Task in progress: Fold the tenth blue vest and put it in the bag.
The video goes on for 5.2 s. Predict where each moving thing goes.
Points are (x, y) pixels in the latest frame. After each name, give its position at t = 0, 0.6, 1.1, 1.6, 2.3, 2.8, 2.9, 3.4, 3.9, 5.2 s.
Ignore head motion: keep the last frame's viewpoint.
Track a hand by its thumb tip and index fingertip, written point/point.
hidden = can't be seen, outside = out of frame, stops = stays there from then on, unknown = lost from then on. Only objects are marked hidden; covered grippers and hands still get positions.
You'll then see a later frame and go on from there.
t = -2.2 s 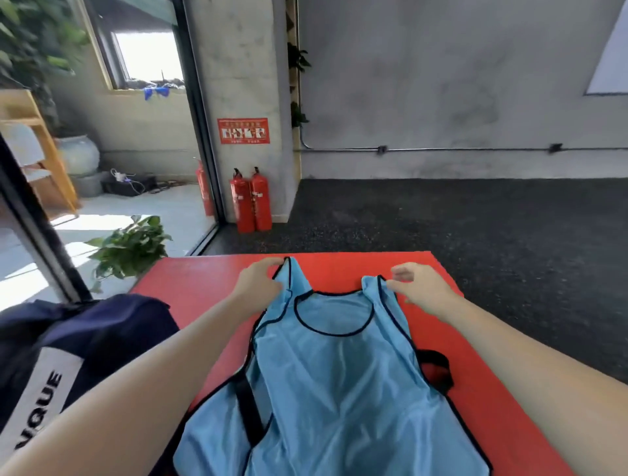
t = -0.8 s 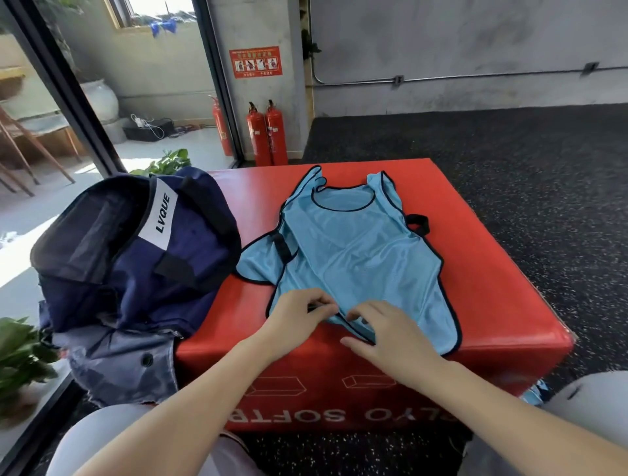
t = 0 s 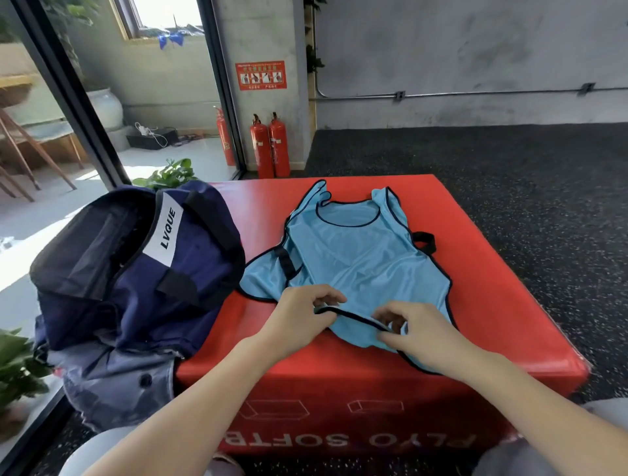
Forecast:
light blue vest with black trim: (358, 267) (348, 242) (346, 256) (346, 258) (374, 254) (374, 253) (374, 253) (377, 266) (371, 263) (371, 261)
left hand: (331, 313)/(344, 303) (272, 151)/(278, 152) (265, 293)/(278, 289) (336, 326)/(331, 313) (388, 292)/(383, 298) (303, 290)/(313, 286) (289, 290)/(299, 284) (302, 322)/(295, 327) (358, 305)/(357, 297) (348, 287)/(350, 287)
right hand: (375, 339)/(370, 324) (438, 173)/(427, 175) (389, 299)/(389, 289) (368, 320)/(370, 321) (405, 300)/(405, 285) (460, 287)/(454, 282) (467, 289)/(461, 283) (452, 324)/(461, 325) (379, 303)/(376, 299) (353, 292)/(355, 283)

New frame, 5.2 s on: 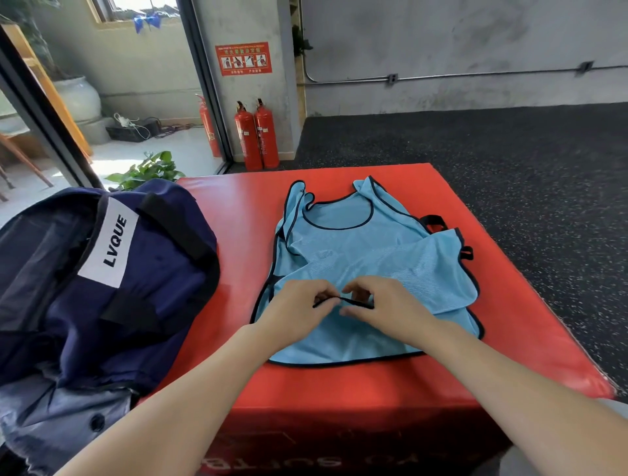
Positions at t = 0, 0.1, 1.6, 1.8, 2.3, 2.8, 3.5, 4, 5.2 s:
light blue vest with black trim: (361, 270) (362, 269) (366, 282) (365, 280) (366, 281) (373, 278) (366, 268) (356, 270) (395, 141)
left hand: (335, 300)/(338, 301) (335, 301)/(338, 302) (253, 345)/(274, 350) (257, 348)/(275, 349) (282, 356)/(281, 345) (274, 335)/(288, 327) (255, 306)/(271, 305) (212, 214)/(232, 215) unknown
right hand: (341, 307)/(344, 295) (342, 304)/(344, 297) (461, 352)/(442, 344) (465, 351)/(447, 342) (460, 349)/(463, 344) (309, 362)/(305, 340) (351, 332)/(361, 325) (475, 269)/(502, 279) unknown

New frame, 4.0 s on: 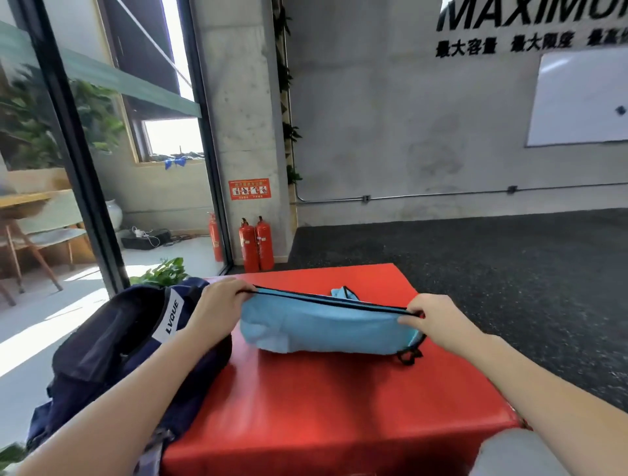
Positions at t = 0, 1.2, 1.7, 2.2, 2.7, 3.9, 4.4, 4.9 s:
light blue vest with black trim: (329, 324) (327, 255) (327, 298) (338, 252) (330, 194) (345, 383) (348, 394) (341, 391)
left hand: (244, 292)/(255, 292) (186, 118)/(193, 117) (252, 230)/(255, 220) (266, 174)/(269, 172) (247, 174)/(257, 170) (256, 327)/(269, 319) (269, 347)/(272, 344) (265, 335)/(267, 329)
right hand: (401, 322)/(413, 325) (447, 105)/(446, 105) (402, 232)/(403, 223) (393, 166)/(394, 164) (402, 169)/(403, 165) (411, 316)/(406, 315) (397, 336)/(397, 337) (386, 324)/(384, 324)

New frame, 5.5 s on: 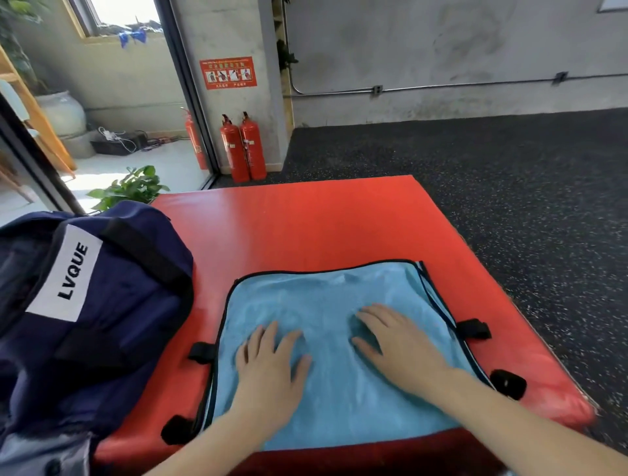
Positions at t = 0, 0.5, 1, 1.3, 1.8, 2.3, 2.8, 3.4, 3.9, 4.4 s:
light blue vest with black trim: (339, 353) (355, 326) (362, 284) (352, 278) (350, 290) (336, 319) (334, 339) (338, 350) (343, 370) (336, 326)
left hand: (305, 359)/(296, 341) (302, 319)/(286, 292) (309, 248)/(304, 233) (412, 308)/(400, 282) (382, 386)/(386, 338) (278, 412)/(272, 361) (281, 457)/(275, 409) (263, 456)/(266, 442) (257, 369)/(251, 370) (272, 289)/(268, 281)
right hand: (356, 336)/(359, 311) (402, 311)/(419, 283) (408, 299)/(418, 304) (429, 288)/(432, 283) (434, 318)/(437, 317) (407, 394)/(407, 376) (426, 443)/(416, 408) (435, 437)/(428, 432) (420, 349)/(416, 350) (385, 274)/(380, 271)

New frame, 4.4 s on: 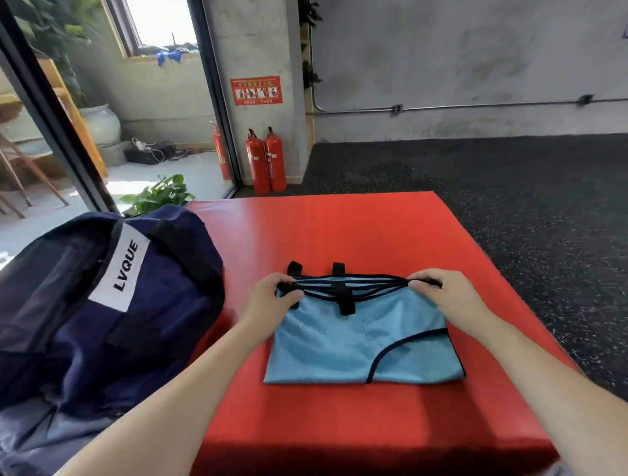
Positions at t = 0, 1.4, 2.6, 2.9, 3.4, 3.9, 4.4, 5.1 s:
light blue vest with black trim: (361, 332) (358, 361) (353, 358) (359, 346) (375, 341) (380, 341) (374, 363) (382, 361)
left hand: (300, 293)/(296, 285) (309, 304)/(299, 276) (330, 276)/(321, 273) (375, 285)/(369, 263) (388, 311)/(403, 292) (364, 392)/(360, 362) (335, 443)/(340, 427) (340, 350)/(340, 347)
right hand: (410, 284)/(405, 281) (355, 328)/(355, 325) (360, 303)/(357, 287) (391, 305)/(414, 320) (448, 305)/(473, 326) (429, 370)/(432, 369) (430, 447)/(418, 427) (430, 354)/(440, 358)

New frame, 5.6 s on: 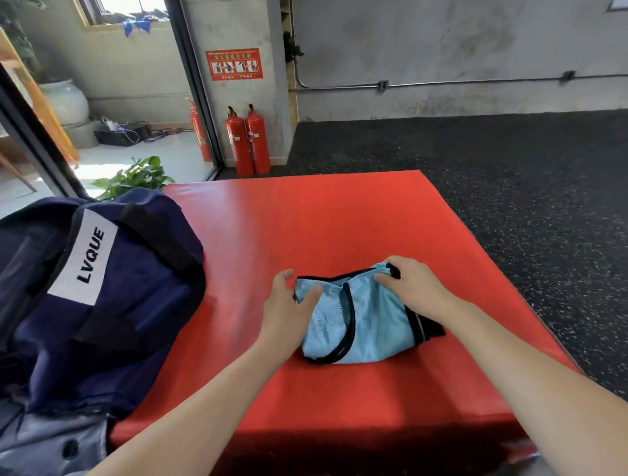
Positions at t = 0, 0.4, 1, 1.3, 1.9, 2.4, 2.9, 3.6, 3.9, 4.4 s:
light blue vest with black trim: (361, 318) (358, 318) (352, 319) (352, 317) (363, 290) (363, 290) (362, 286) (366, 322) (369, 324) (354, 322)
left hand: (318, 286)/(296, 270) (320, 311)/(317, 287) (302, 309)/(309, 303) (317, 297)/(331, 295) (338, 326)/(340, 319) (347, 340)/(344, 322) (340, 308)/(338, 315) (334, 295)/(331, 296) (353, 310)/(362, 309) (352, 323)/(336, 334)
right hand: (376, 274)/(384, 282) (375, 277)/(385, 284) (369, 278)/(373, 267) (352, 321)/(364, 326) (358, 323)/(362, 313) (356, 331)/(359, 332) (385, 321)/(388, 317) (382, 291)/(390, 297) (381, 290)/(392, 297) (367, 317)/(381, 311)

